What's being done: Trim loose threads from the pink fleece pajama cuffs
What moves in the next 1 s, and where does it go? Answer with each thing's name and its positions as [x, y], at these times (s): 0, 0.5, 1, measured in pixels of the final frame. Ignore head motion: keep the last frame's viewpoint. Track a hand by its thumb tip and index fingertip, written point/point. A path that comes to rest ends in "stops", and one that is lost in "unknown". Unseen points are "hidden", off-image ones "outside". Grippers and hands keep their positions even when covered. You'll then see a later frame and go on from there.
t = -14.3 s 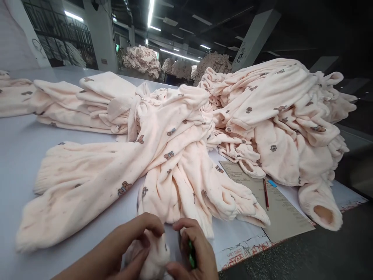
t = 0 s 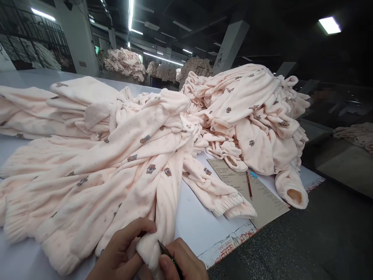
left hand: [147, 246]/[154, 233] [159, 217]/[159, 245] [162, 222]/[157, 247]

